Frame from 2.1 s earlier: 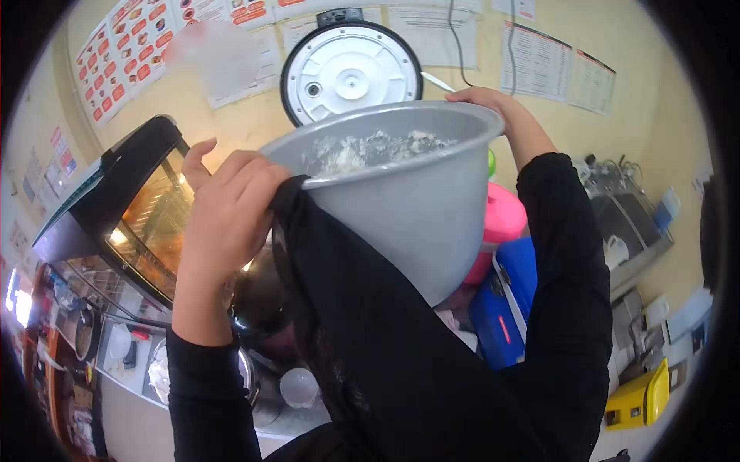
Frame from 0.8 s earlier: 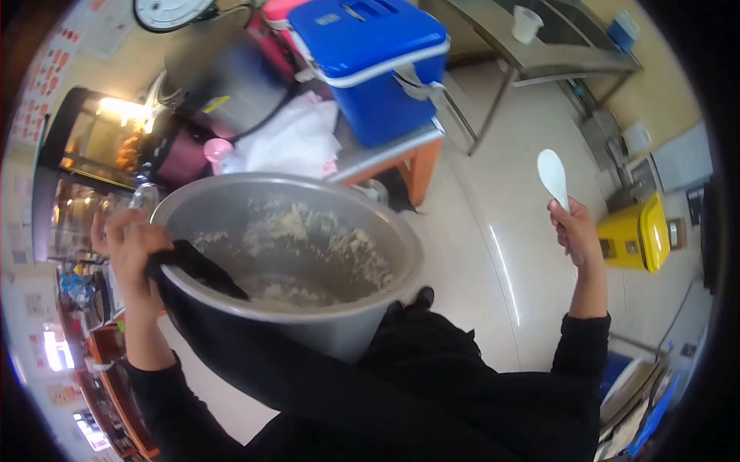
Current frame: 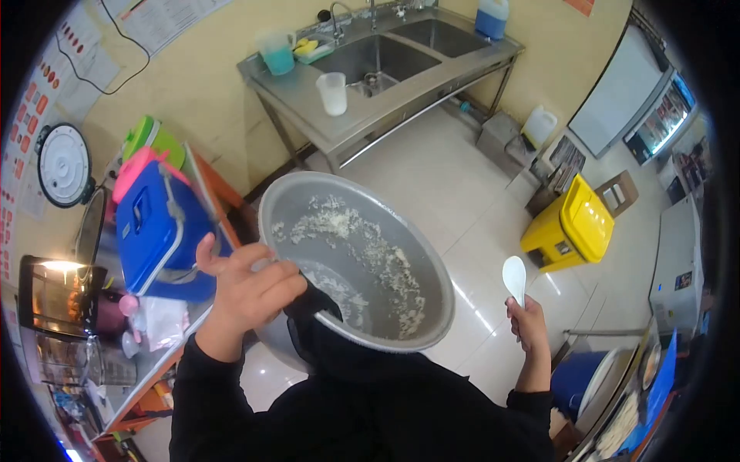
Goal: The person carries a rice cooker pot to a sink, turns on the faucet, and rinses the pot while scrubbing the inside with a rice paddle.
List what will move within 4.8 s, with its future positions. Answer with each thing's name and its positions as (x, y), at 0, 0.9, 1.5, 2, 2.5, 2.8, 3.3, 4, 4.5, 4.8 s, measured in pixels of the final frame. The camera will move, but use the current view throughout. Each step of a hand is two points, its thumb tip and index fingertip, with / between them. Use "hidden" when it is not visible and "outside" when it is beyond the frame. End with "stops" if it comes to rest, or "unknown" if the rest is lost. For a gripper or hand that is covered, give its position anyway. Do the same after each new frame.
gray metal rice cooker pot: (353, 266) (422, 49) (441, 34) (456, 30) (451, 25) (441, 30) (436, 35) (435, 45) (438, 50) (439, 53)
white rice paddle: (516, 284) (548, 92) (505, 24) outside outside (409, 6) (394, 11) (384, 3) outside outside
left hand: (289, 282)/(293, 287) outside outside outside outside (456, 12)/(454, 11) (450, 18)/(448, 16) (450, 32)/(449, 31) (456, 40)/(455, 39) (458, 44)/(457, 43)
right hand: (509, 299)/(509, 305) (544, 98)/(544, 103) (505, 28)/(506, 31) outside outside/(445, 1) (418, 9)/(414, 8) (403, 12)/(396, 10) (388, 7)/(387, 10) (418, 0)/(413, 2) (419, 2)/(415, 1)

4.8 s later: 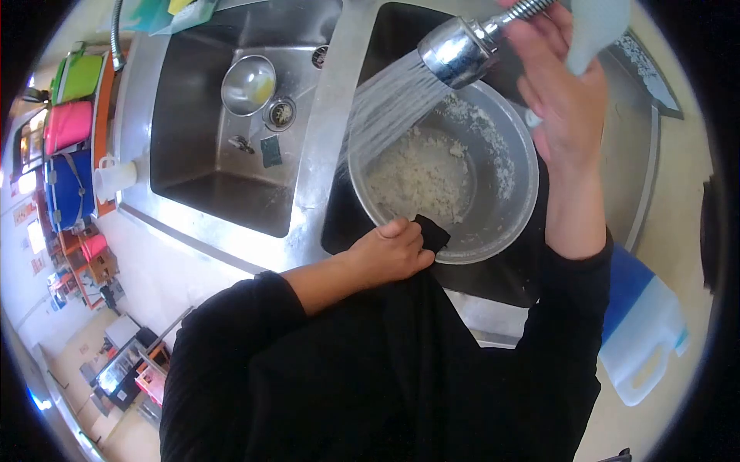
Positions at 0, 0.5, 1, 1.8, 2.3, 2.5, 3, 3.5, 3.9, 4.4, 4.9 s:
white rice paddle: (585, 40) (558, 58) (558, 54) (523, 119) (383, 190) (379, 178) (374, 159) (374, 152) (381, 177) (378, 191) (374, 181)
flexible chrome spray faucet: (491, 28) (528, 71) (528, 72) (514, 63) stops
left hand: (414, 258)/(409, 257) (408, 255)/(407, 252) (408, 263)/(404, 259) outside (208, 248)/(191, 242) (212, 248)/(196, 249) (213, 247)/(195, 249) (214, 246)/(195, 249) (263, 257)/(273, 254) outside (189, 244)/(184, 250)
right hand: (520, 32)/(520, 12) (523, 75)/(527, 60) (525, 74)/(528, 58) (534, 160)/(524, 134) (399, 213)/(394, 204) (392, 198)/(392, 196) (378, 183)/(380, 179) (371, 168)/(372, 166) (389, 193)/(389, 189) (385, 203)/(385, 199) (384, 207)/(385, 204)

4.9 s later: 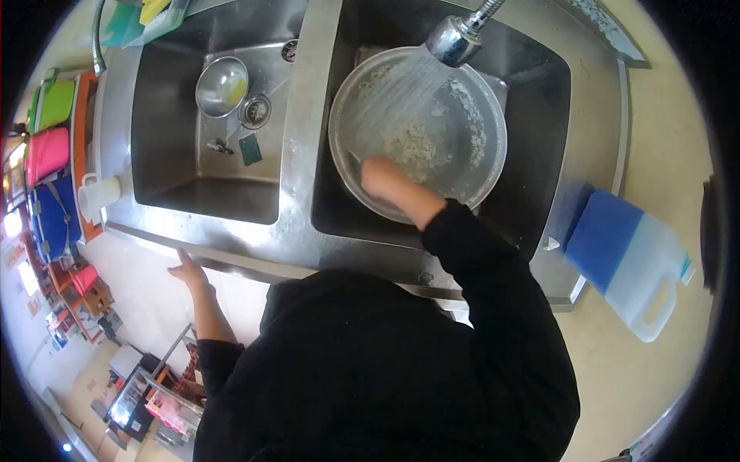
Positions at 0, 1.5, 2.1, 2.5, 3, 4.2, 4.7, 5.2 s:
white rice paddle: (356, 159) (375, 189) (387, 192) (394, 199) (383, 188) (392, 196) (390, 200) (380, 194)
left hand: (179, 247)/(176, 256) (189, 246)/(192, 254) stops
right hand: (370, 182)/(370, 180) (396, 196)/(396, 195) (413, 202)/(412, 201) (413, 203)/(411, 201) (399, 196)/(399, 195) (412, 196)/(405, 198) (413, 209)/(409, 207) (399, 199)/(398, 200)

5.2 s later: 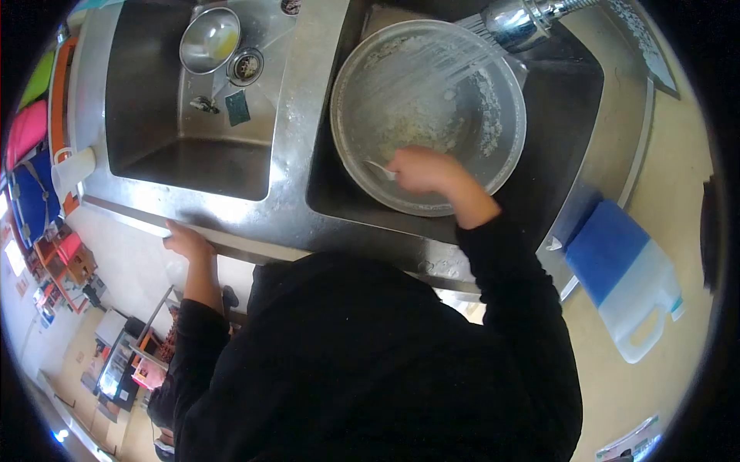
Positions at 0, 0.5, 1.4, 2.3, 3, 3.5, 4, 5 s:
white rice paddle: (383, 170) (376, 151) (356, 130) (382, 171) (381, 157) (375, 164) (386, 168) (393, 167)
left hand: (169, 221)/(173, 230) (169, 220)/(171, 230) (168, 221)/(173, 231) (170, 220)/(173, 230) (168, 220)/(175, 229) (167, 221)/(173, 230) (167, 220)/(172, 229) (223, 340)/(238, 309)
right hand: (403, 179)/(401, 178) (392, 165)/(391, 167) (369, 148)/(369, 147) (402, 175)/(399, 175) (393, 164)/(392, 165) (399, 170)/(392, 171) (408, 173)/(410, 171) (397, 170)/(398, 163)

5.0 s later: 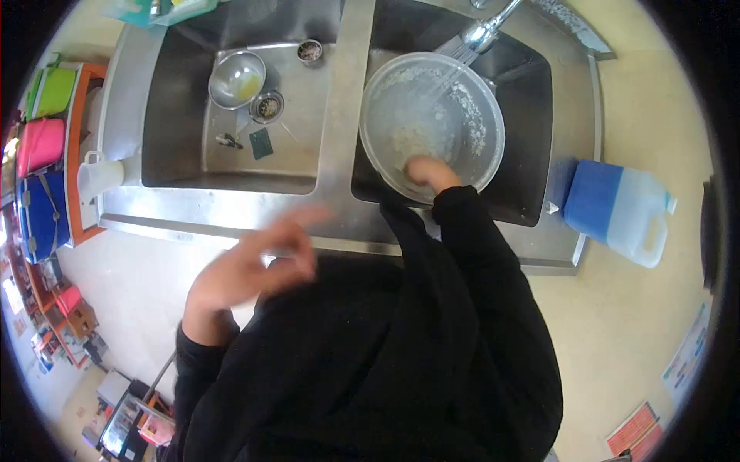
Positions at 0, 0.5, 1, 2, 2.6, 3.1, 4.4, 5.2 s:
gray metal rice cooker pot: (432, 127) (432, 127) (432, 127) (432, 127) (432, 127) (432, 127) (436, 109) (446, 121)
white rice paddle: (407, 176) (443, 67) (428, 28) (384, 91) (387, 88) (386, 106) (377, 124) (388, 107)
left hand: (304, 274)/(323, 237) outside (228, 205)/(228, 188) (239, 209)/(230, 191) (242, 208)/(232, 188) (243, 209)/(235, 191) stops
right hand: (412, 176)/(410, 172) (474, 110)/(463, 79) (456, 58)/(445, 39) (373, 100)/(372, 103) (379, 85)/(377, 90) (381, 101)/(380, 105) (379, 152)/(385, 128) (377, 141)/(393, 116)

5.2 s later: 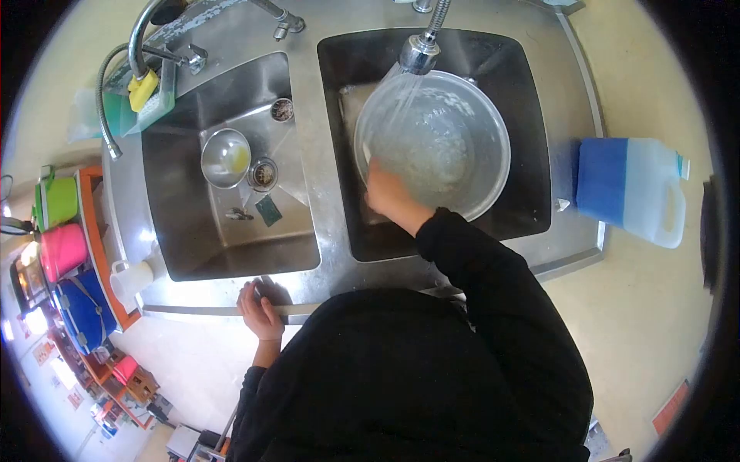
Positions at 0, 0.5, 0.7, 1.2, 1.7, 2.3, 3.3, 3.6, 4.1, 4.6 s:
gray metal rice cooker pot: (431, 148) (416, 154) stops
white rice paddle: (368, 156) (383, 184) (361, 176) (354, 160) (371, 191) (366, 182) (360, 179) (357, 170) (371, 193) (365, 188)
right hand: (367, 195)/(376, 163) (398, 203)/(396, 197) (371, 196)/(372, 196) (368, 185)/(369, 186) (385, 201)/(387, 202) (383, 199)/(379, 193) (375, 196)/(375, 197) (374, 190)/(373, 190) (388, 200)/(383, 196) (382, 198)/(378, 194)

